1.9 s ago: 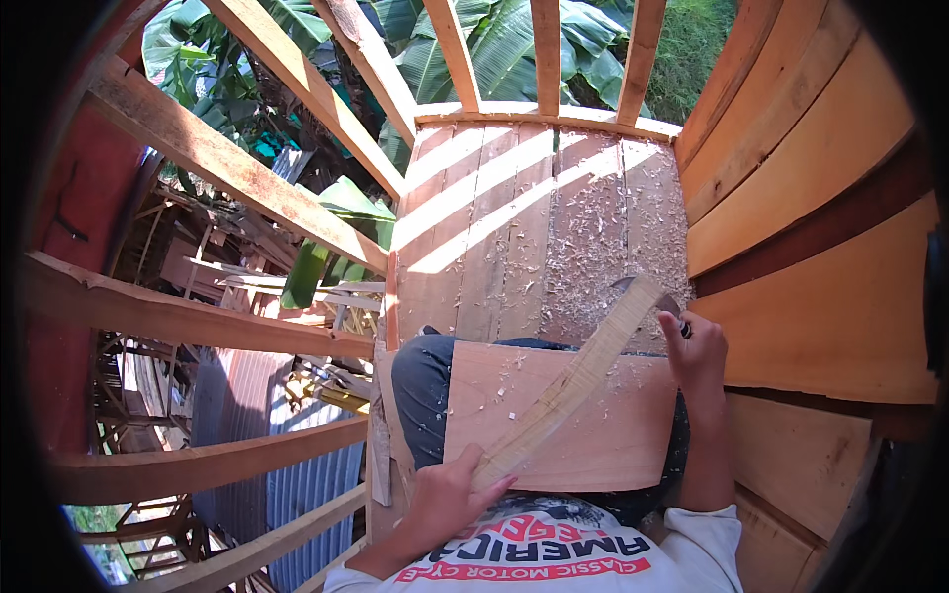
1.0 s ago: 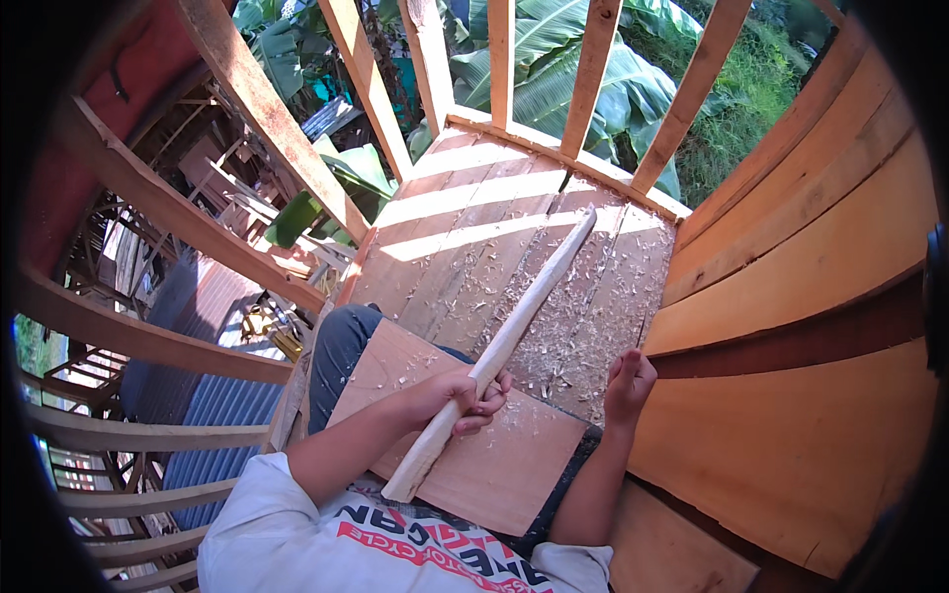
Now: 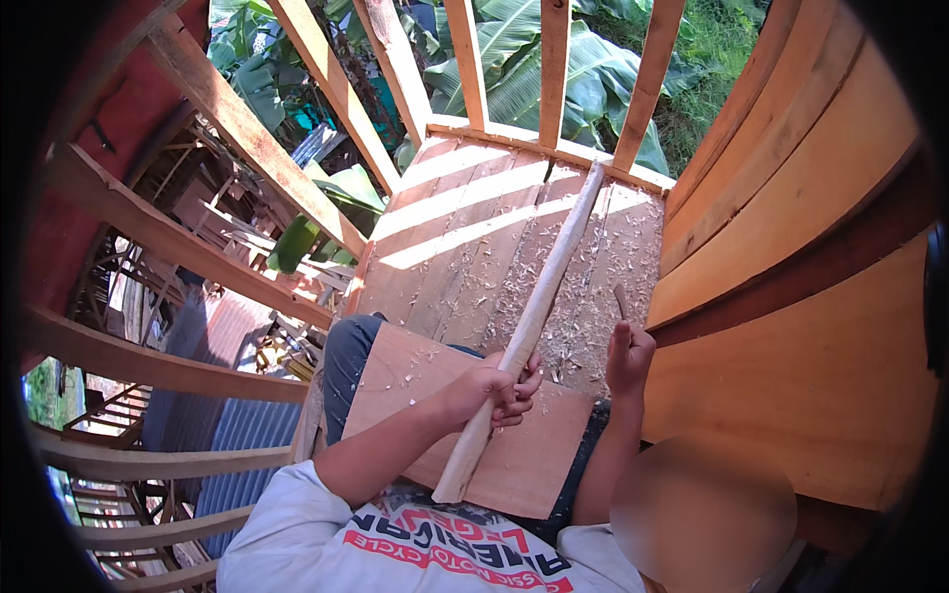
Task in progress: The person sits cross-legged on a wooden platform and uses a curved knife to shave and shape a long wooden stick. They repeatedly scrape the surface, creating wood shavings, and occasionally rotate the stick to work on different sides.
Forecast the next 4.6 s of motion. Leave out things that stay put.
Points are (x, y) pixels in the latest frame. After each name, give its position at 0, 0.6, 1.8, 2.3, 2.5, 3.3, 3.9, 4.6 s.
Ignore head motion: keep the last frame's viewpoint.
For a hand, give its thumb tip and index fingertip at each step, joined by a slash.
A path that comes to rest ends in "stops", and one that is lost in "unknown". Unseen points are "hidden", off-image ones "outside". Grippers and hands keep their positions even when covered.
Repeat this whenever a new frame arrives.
long pale wooden stick: (528, 329) (589, 324) (569, 271) (586, 315) (556, 312) (565, 267) (565, 279) (581, 309)
curved knife with wooden handle: (623, 314) (633, 296) (547, 358) (647, 302) (614, 330) (548, 356) (545, 350) (597, 339)
left hand: (509, 400)/(530, 370) (531, 419)/(547, 394) (488, 398)/(485, 370) (483, 434)/(477, 409) (483, 426)/(478, 401) (495, 412)/(493, 381) (506, 423)/(507, 403) (505, 452)/(505, 430)
right hand: (621, 322)/(619, 352) (599, 320)/(591, 327) (535, 369)/(586, 363) (639, 311)/(634, 345) (606, 337)/(615, 359) (533, 369)/(583, 366) (535, 363)/(570, 364) (582, 345)/(611, 355)

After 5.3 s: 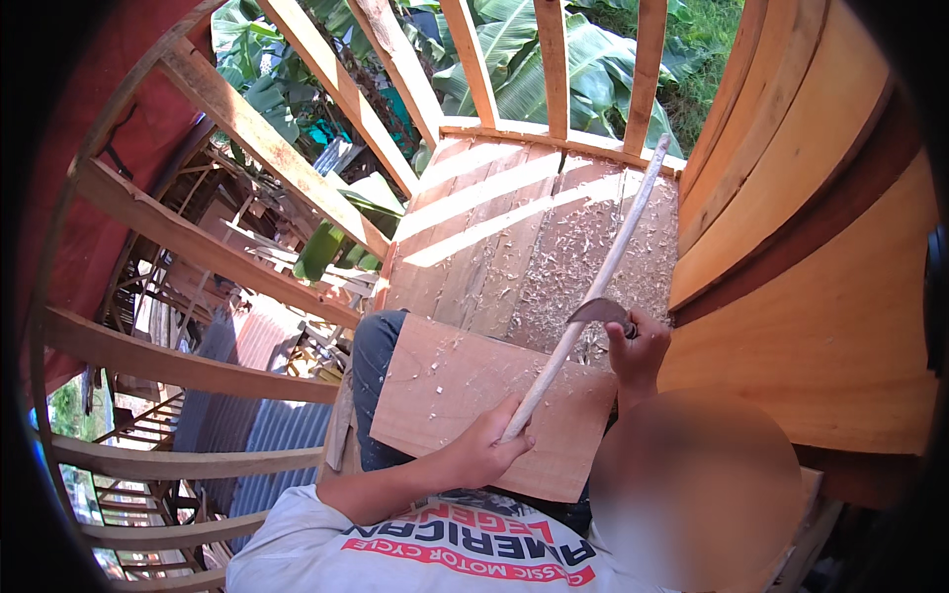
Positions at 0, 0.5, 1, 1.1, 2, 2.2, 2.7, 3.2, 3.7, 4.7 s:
long pale wooden stick: (595, 292) (593, 285) (483, 318) (469, 332) (479, 338) (479, 339) (476, 336) (479, 338) (485, 347) (491, 341)
curved knife with wooden handle: (611, 311) (602, 309) (618, 279) (616, 272) (497, 376) (511, 359) (522, 357) (517, 355) (504, 383) (501, 361)
left hand: (532, 443)/(528, 429) (534, 428)/(525, 416) (466, 413)/(470, 407) (456, 417)/(461, 412) (457, 424)/(464, 425) (459, 424)/(466, 425) (453, 424)/(460, 425) (455, 429)/(462, 428) (457, 431)/(463, 430) (444, 427)/(454, 429)
right hand: (616, 312)/(628, 331) (593, 316)/(620, 332) (616, 315)/(627, 304) (610, 317)/(616, 301) (504, 393)/(522, 392) (518, 384)/(533, 384) (534, 371)/(546, 369) (528, 376)/(539, 374) (526, 384)/(538, 380) (520, 365)/(544, 367)

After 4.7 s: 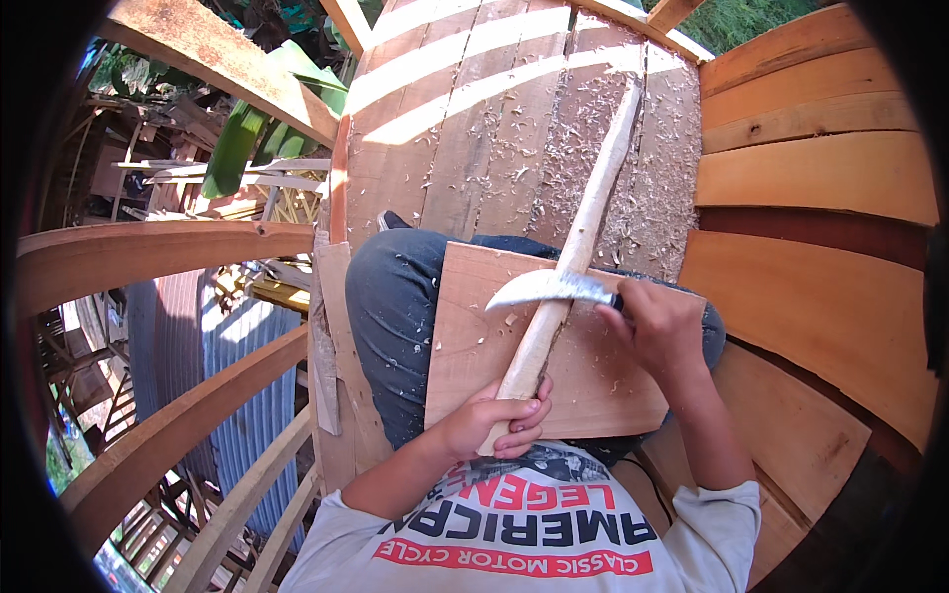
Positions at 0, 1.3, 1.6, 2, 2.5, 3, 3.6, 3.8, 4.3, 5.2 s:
long pale wooden stick: (572, 267) (573, 277) (579, 273) (578, 275) (579, 280) (583, 282) (586, 281) (587, 285) (569, 275) (575, 283)
curved knife with wooden handle: (575, 288) (628, 239) (564, 334) (611, 267) (591, 280) (592, 291) (638, 220) (686, 198) (572, 354) (568, 359)
left hand: (537, 401)/(543, 395) (538, 405)/(541, 399) (540, 406)/(543, 400) (544, 408)/(546, 401) (543, 410)/(546, 403) (545, 411)/(545, 404) (545, 413)/(545, 405) (543, 418)/(539, 409) (494, 429)/(482, 389) (485, 431)/(480, 392)
right hand: (607, 295)/(636, 296) (631, 295)/(652, 287) (623, 300)/(645, 296) (630, 295)/(656, 291) (619, 310)/(647, 304) (624, 302)/(649, 297) (666, 244)/(683, 251) (691, 232)/(701, 245) (584, 388)/(606, 385) (585, 376)/(617, 385)

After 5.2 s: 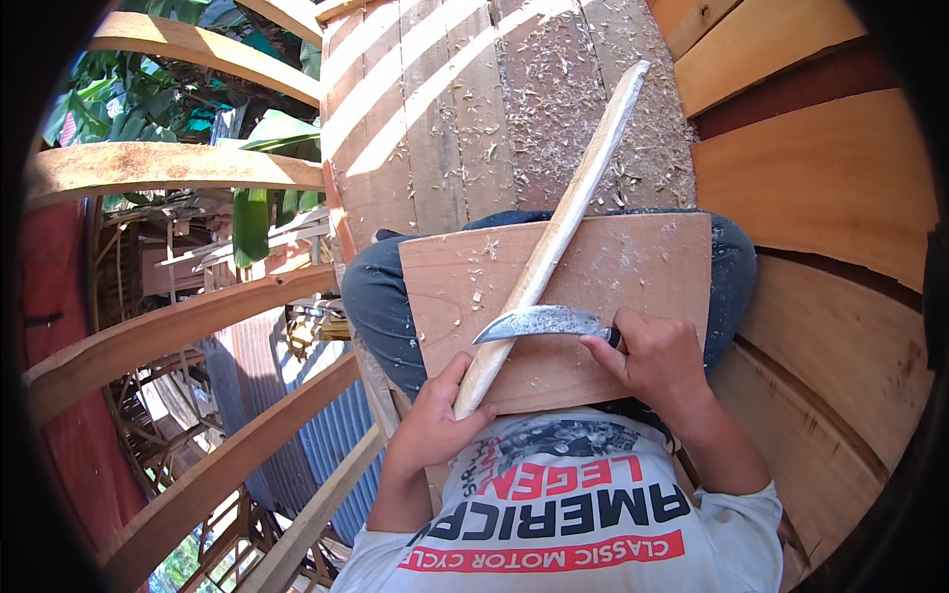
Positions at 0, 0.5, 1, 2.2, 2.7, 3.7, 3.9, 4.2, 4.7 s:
long pale wooden stick: (555, 240) (555, 238) (553, 239) (555, 239) (534, 229) (544, 239) stops
curved knife with wooden handle: (566, 320) (577, 305) (590, 291) (582, 313) (567, 306) (564, 308) (560, 307) (533, 346) (565, 307)
right hand: (588, 335)/(632, 337) (591, 327)/(638, 329) (602, 311)/(653, 318) (617, 374)/(609, 363) (584, 357)/(588, 345) (589, 367)/(582, 373) (583, 365)/(577, 374) (570, 395)/(564, 399) (589, 367)/(584, 377)

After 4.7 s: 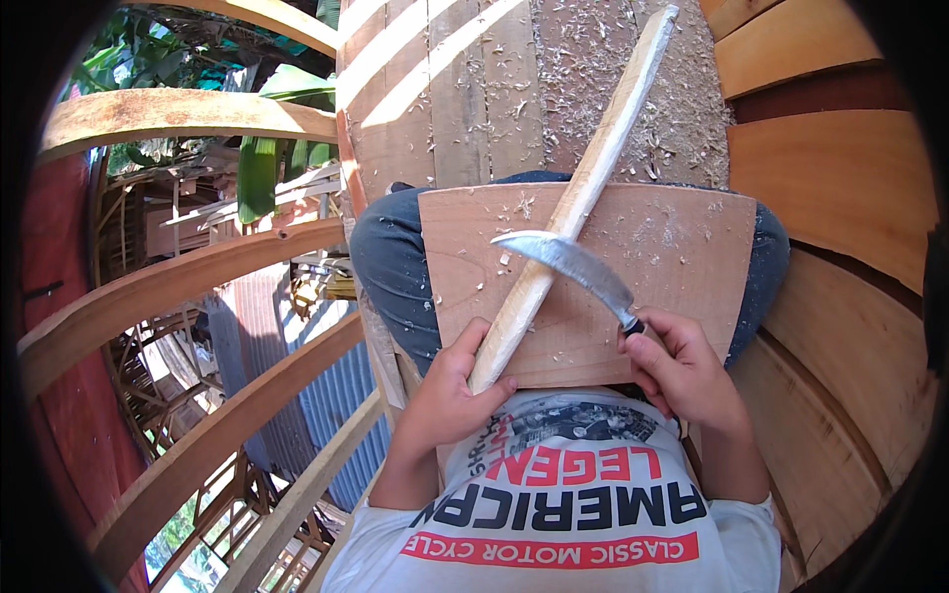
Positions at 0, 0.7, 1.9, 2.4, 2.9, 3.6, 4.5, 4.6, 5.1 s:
long pale wooden stick: (577, 203) (584, 206) (582, 208) (584, 211) (594, 214) (589, 209) (587, 211) (583, 211) (573, 212)
curved knife with wooden handle: (599, 277) (568, 311) (585, 290) (603, 276) (579, 318) (605, 283) (669, 225) (661, 245) (577, 314)
right hand: (621, 346)/(613, 356) (593, 380)/(587, 383) (612, 359)/(602, 362) (621, 360)/(607, 362) (619, 366)/(607, 370) (616, 352)/(620, 332) (655, 313)/(654, 302) (659, 330)/(653, 327) (611, 365)/(600, 364)

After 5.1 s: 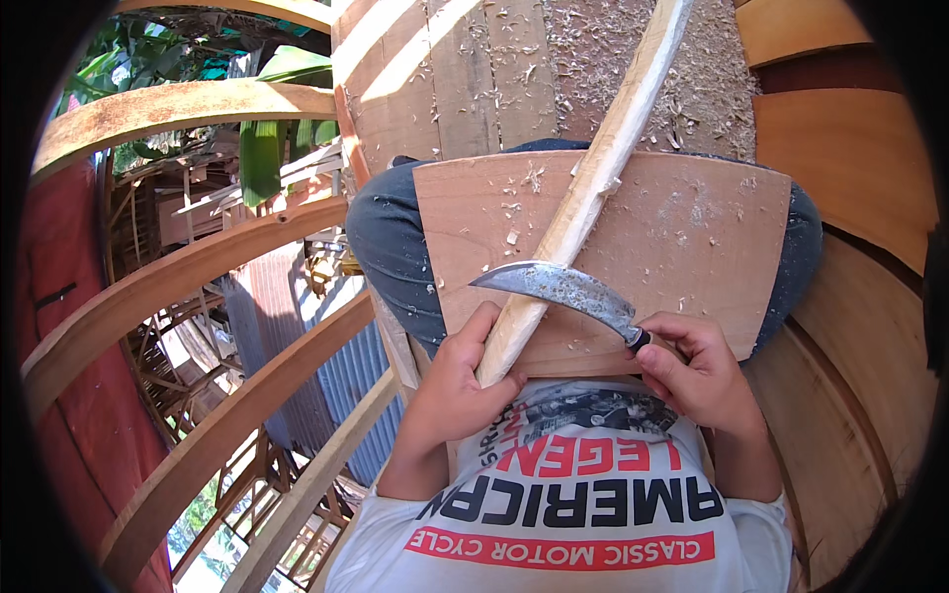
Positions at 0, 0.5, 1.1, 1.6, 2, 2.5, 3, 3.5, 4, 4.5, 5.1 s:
curved knife with wooden handle: (596, 298) (599, 293) (644, 237) (600, 272) (647, 215) (726, 181) (643, 244) (596, 287) (668, 178) (678, 169) (673, 170)
right hand: (632, 357)/(620, 354) (627, 364)/(620, 361) (650, 334)/(638, 332) (643, 329)/(635, 326) (657, 300)/(657, 294) (691, 289)/(679, 301) (643, 341)/(632, 339) (655, 311)/(651, 309) (672, 268)/(669, 284) (676, 265)/(675, 297) (671, 283)/(666, 296)

